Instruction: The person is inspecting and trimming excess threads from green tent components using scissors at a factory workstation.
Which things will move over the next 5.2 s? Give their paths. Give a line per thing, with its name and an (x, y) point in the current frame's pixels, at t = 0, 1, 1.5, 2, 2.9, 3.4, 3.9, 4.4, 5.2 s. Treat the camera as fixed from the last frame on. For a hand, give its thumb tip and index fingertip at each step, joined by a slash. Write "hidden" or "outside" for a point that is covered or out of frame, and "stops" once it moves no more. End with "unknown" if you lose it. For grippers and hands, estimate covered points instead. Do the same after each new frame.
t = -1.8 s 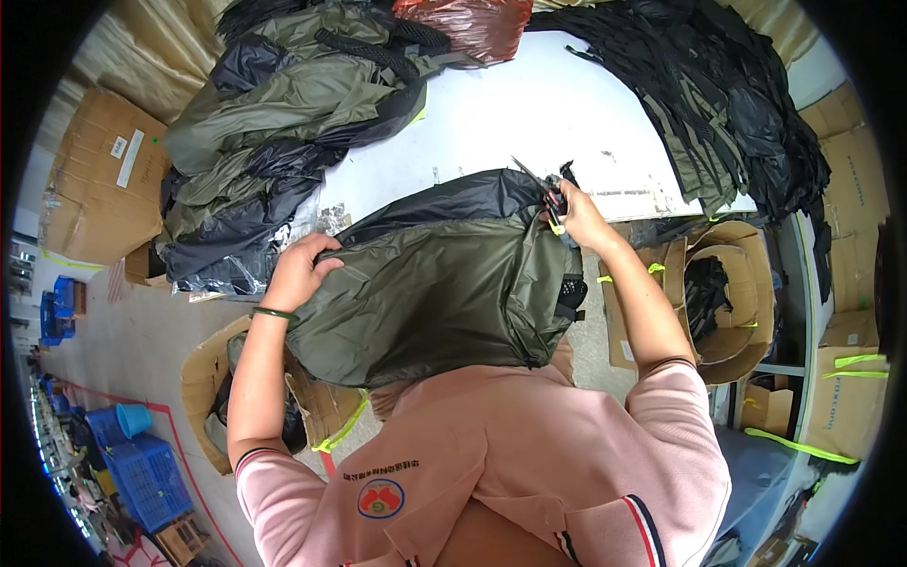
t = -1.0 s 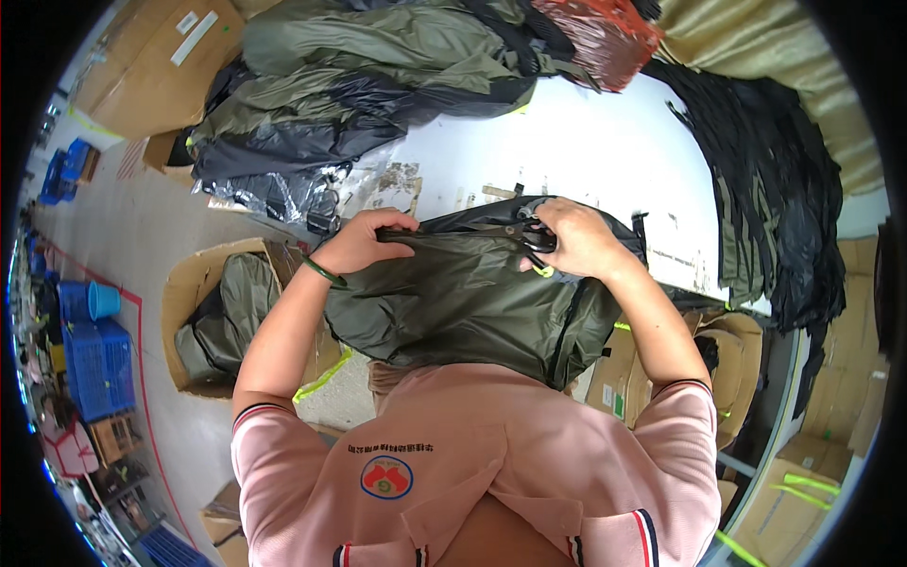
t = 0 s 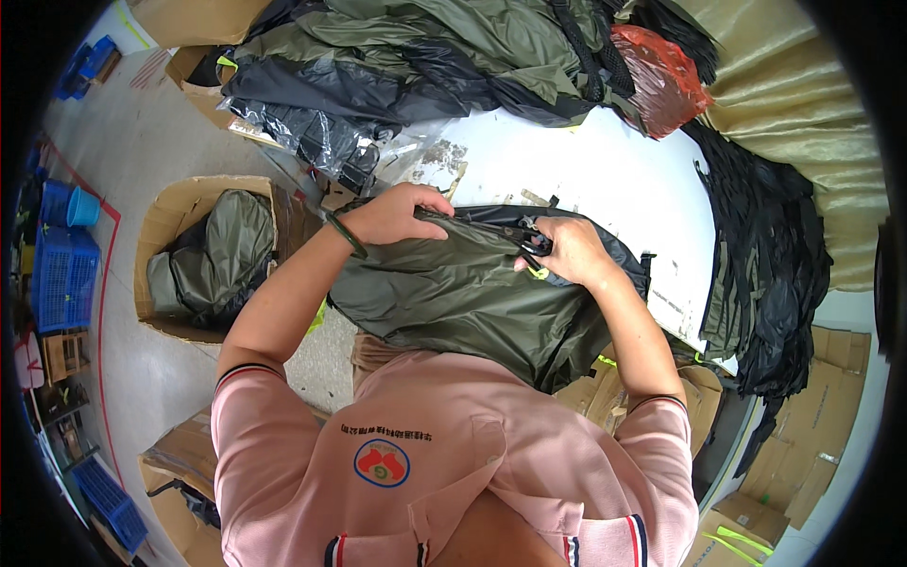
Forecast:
black scissors with yellow-wrapped handle: (522, 238) (503, 234) (531, 242) (541, 220) (512, 242) (524, 217) (714, 298) (824, 371) (662, 345)
olive and black fabric bag: (479, 298) (472, 300) (467, 295) (455, 291) (456, 305) (458, 313) (582, 173) (697, 257) (576, 290)
left hand: (443, 239)/(450, 218) (445, 244)/(451, 224) (413, 215)/(422, 184) (400, 209)/(406, 204) (422, 238)/(429, 228) (439, 247)/(446, 230) (445, 321)/(437, 298) (472, 171)/(465, 124) (524, 216)/(534, 191)
right hand: (522, 266)/(546, 242) (499, 263)/(532, 234) (525, 264)/(541, 257) (522, 258)/(557, 236) (512, 278)/(540, 246) (506, 260)/(530, 226) (766, 55)/(761, 27) (848, 336)/(853, 303) (653, 341)/(664, 334)

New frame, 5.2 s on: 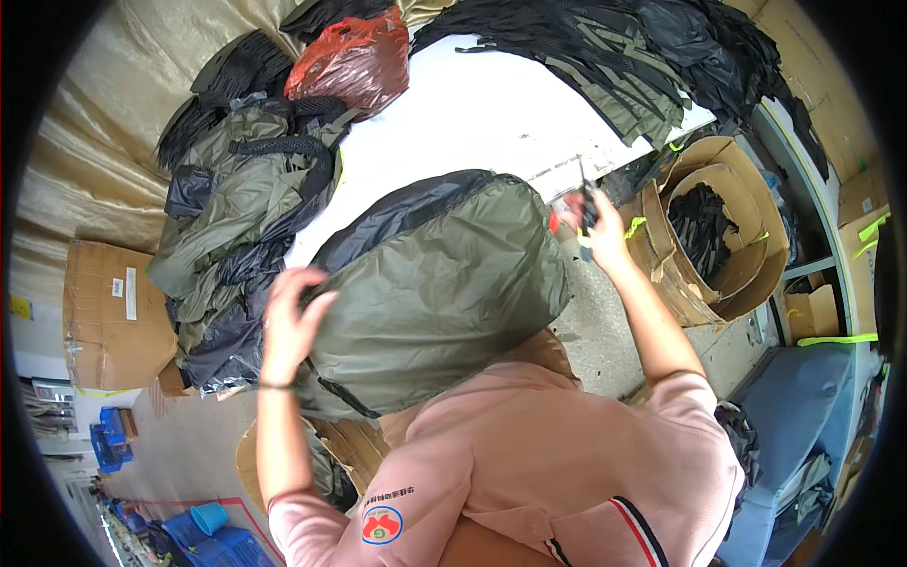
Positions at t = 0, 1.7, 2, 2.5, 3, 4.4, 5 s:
black scissors with yellow-wrapped handle: (587, 206) (570, 221) (576, 219) (544, 206) (573, 193) (537, 248) (551, 249)
olive and black fabric bag: (432, 283) (449, 298) (448, 300) (423, 309) (416, 313) (419, 326) (423, 329)
left hand: (331, 301)/(317, 284) (507, 243)/(515, 227) (507, 245)/(518, 230) (511, 243)/(512, 221) (435, 273)/(427, 258) (470, 268)/(469, 271) (481, 300)/(476, 300)
right hand: (574, 213)/(577, 195) (582, 243)/(601, 214) (584, 244)/(607, 217) (538, 235)/(538, 219) (559, 220)/(563, 208) (562, 252)/(562, 223) (575, 255)/(578, 230)

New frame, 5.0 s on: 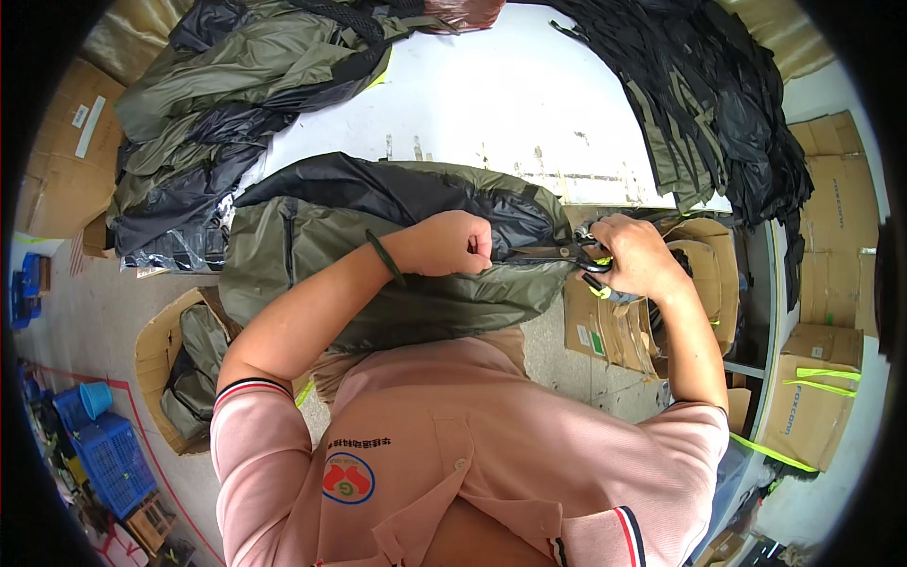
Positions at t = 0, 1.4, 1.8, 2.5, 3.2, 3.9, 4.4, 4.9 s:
black scissors with yellow-wrapped handle: (574, 254) (550, 244) (547, 243) (558, 241) (459, 208) (392, 224) (388, 227) (483, 91)
olive and black fabric bag: (411, 276) (407, 269) (406, 272) (407, 264) (401, 261) (407, 264) (405, 265) (257, 305)
left hand: (488, 272)/(481, 268) (495, 238)/(495, 229) (494, 239)/(495, 230) (445, 189)/(440, 184) (314, 232)/(316, 216) (317, 232)/(324, 220) (316, 235)/(324, 228) (78, 416)/(73, 399)
right hand: (593, 269)/(608, 249) (559, 273)/(583, 241) (556, 276)/(578, 241) (575, 252)/(579, 232) (462, 243)/(489, 202) (395, 259)/(424, 216) (391, 258)/(424, 225) (449, 115)/(478, 114)

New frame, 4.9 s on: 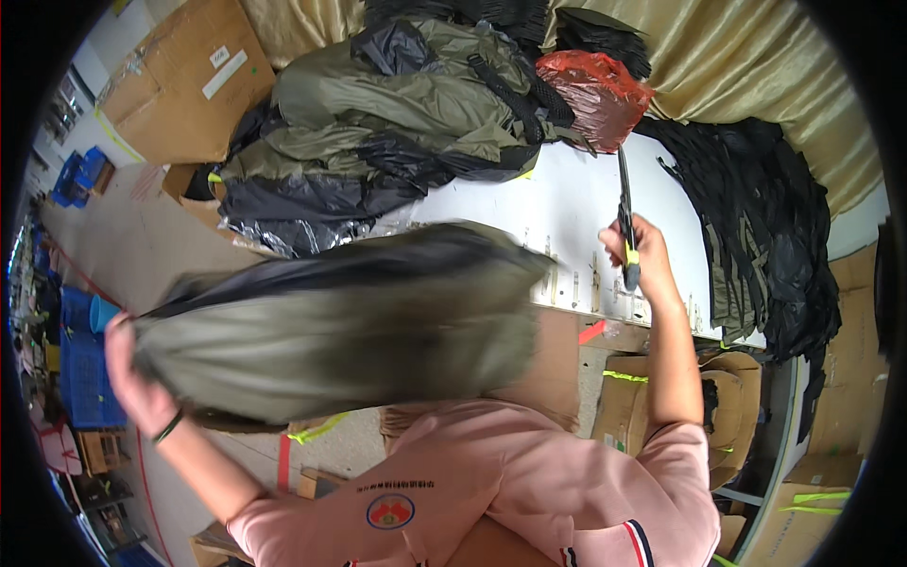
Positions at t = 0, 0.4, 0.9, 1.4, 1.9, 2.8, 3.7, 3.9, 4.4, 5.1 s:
black scissors with yellow-wrapped handle: (626, 224) (528, 139) (491, 156) (477, 65) (434, 64) outside (856, 296) (536, 338) (615, 363) (748, 397)
olive and black fabric bag: (340, 326) (188, 340) (232, 351) stops
olive and black fabric bag: hidden hidden hidden hidden hidden hidden (673, 204) (570, 315) (484, 359) (624, 370)
pile of olive and black fabric pieces: (390, 120) (390, 120) (393, 123) (393, 117) (381, 118) (482, 14) (495, 175) stops
left hand: (119, 332)/(119, 312) (134, 345)/(131, 342) (321, 205)/(324, 136) (294, 194)/(285, 203) (386, 96)/(362, 102) (569, 63)/(521, 10) (515, 174)/(525, 172) (447, 288)/(456, 269) (339, 349)/(333, 333) (673, 415)/(686, 388)
right hand: (599, 236)/(616, 240) (507, 157)/(526, 155) (486, 164)/(498, 151) (471, 73)/(487, 61) (413, 74)/(427, 71) outside (780, 263)/(799, 229) (510, 374)/(521, 324) (589, 377)/(608, 357) (731, 396)/(720, 390)

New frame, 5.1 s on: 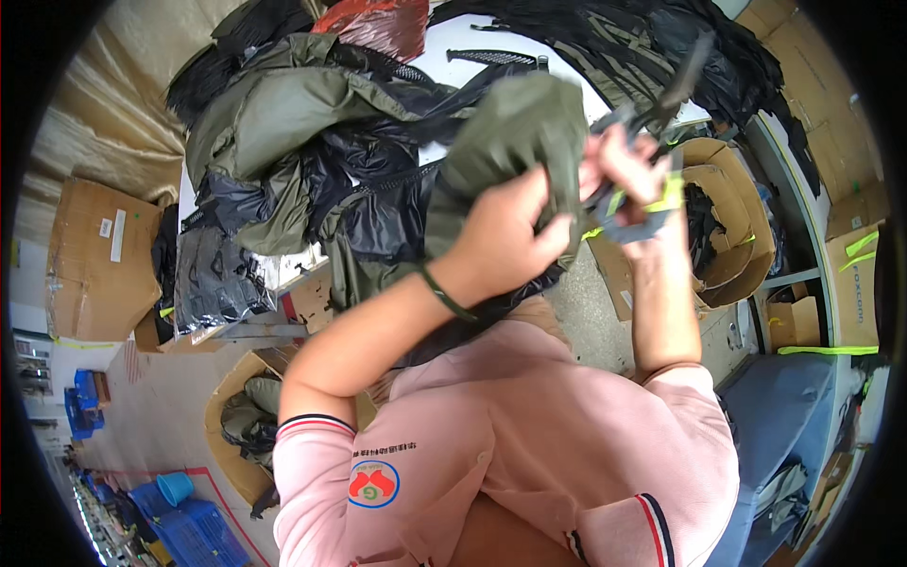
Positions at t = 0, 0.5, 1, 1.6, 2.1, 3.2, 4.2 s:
black scissors with yellow-wrapped handle: (645, 139) (616, 128) (540, 167) (506, 213) (401, 254) (379, 267) (378, 275)
olive and black fabric bag: (461, 213) (340, 258) (426, 318) (424, 323) (413, 338) (405, 342) (405, 348)
left hand: (567, 220)/(557, 182) (154, 375)/(138, 344) (291, 384)/(287, 379) (330, 306)/(323, 297) (337, 317)/(342, 301) stops
right hand: (616, 150)/(605, 156) (582, 149)/(591, 134) (531, 188)/(532, 172) (507, 225)/(506, 208) (417, 275)/(410, 238) (397, 284)/(393, 250) (389, 296)/(390, 259)

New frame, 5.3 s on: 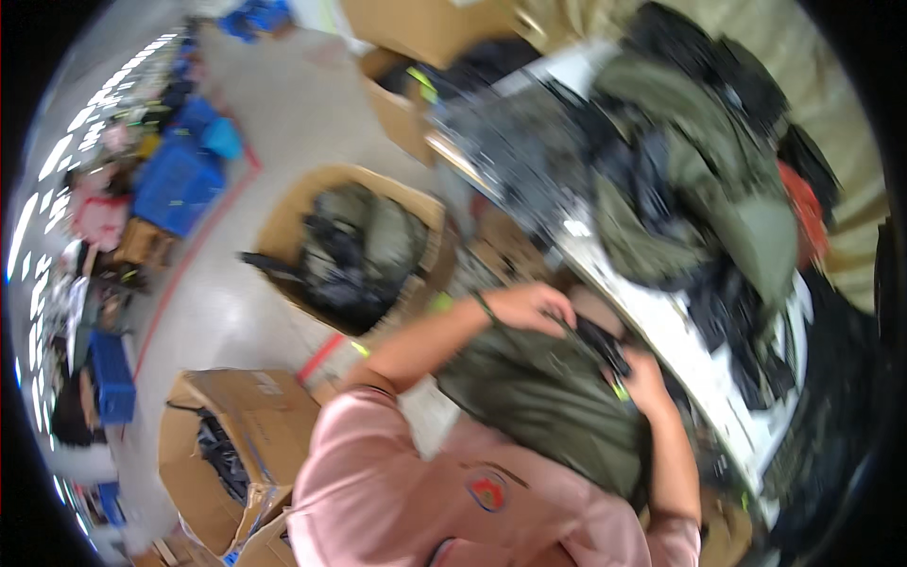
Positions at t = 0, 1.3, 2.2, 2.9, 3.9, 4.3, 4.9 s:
black scissors with yellow-wrapped handle: (609, 361) (631, 374) (628, 334) hidden (686, 498) (678, 498) (711, 474)
olive and black fabric bag: (546, 397) (562, 396) (577, 398) (738, 143) (639, 413) (642, 428) (642, 453)
left hand: (559, 336)/(572, 328) (537, 323)/(544, 311) (563, 332)/(559, 324) (386, 192)/(377, 144) (683, 361)/(692, 335) (696, 399)/(712, 389) (683, 446)/(701, 439)
right hand: (605, 374)/(613, 360) (623, 384)/(638, 378) (607, 325)/(611, 301) unknown

